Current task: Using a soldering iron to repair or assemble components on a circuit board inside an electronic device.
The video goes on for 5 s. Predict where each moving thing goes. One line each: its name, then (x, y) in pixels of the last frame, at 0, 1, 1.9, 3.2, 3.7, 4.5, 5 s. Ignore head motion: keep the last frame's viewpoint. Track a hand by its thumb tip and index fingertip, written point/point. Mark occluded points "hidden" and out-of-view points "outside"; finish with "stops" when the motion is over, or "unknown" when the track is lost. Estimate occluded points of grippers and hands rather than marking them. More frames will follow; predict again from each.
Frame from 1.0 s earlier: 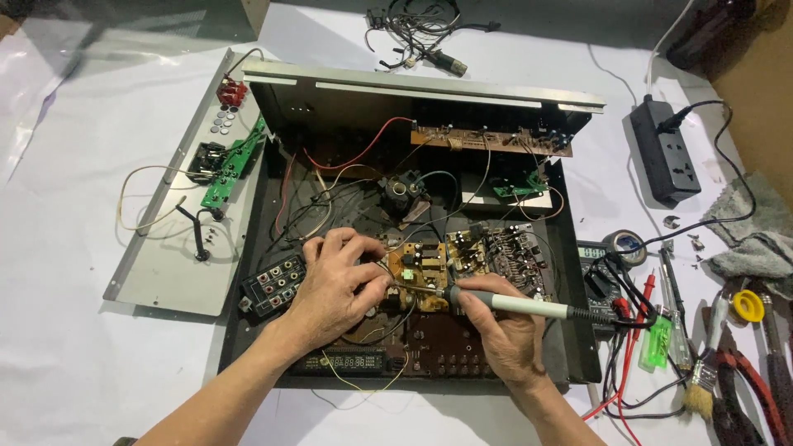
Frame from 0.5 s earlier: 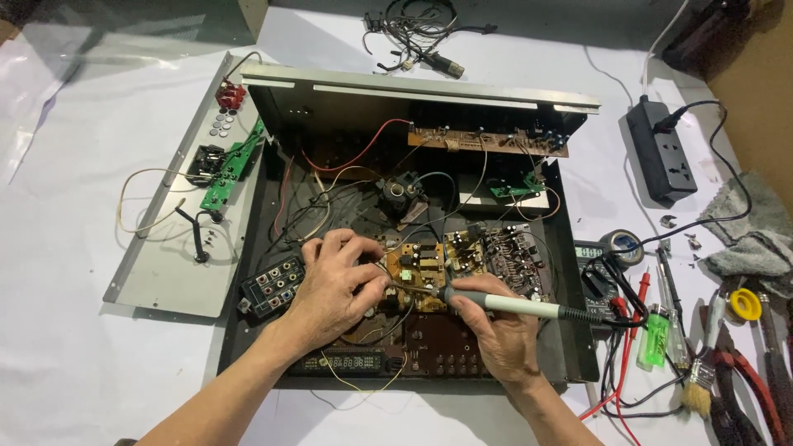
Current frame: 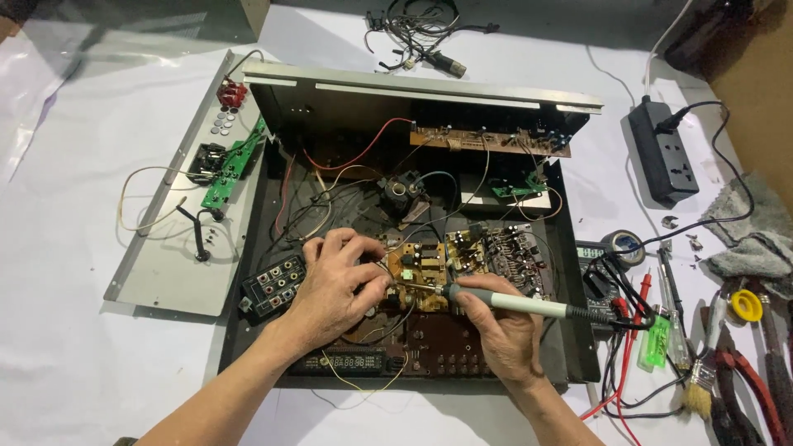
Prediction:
soldering iron with pale grey handle: (502, 301) (499, 302) (503, 302) (487, 320) (565, 293) (576, 203) (564, 205)
left hand: (386, 279)/(383, 286) (382, 280)/(381, 267) (393, 298)/(388, 299) (377, 277)/(373, 271) (355, 259)/(355, 247) (436, 271)/(438, 262) (439, 242)/(437, 239)
right hand: (462, 298)/(460, 284) (462, 300)/(460, 287) (459, 294)/(457, 289) (444, 314)/(446, 301) (516, 276)/(513, 269) (518, 229)/(515, 237) (510, 232)/(509, 234)

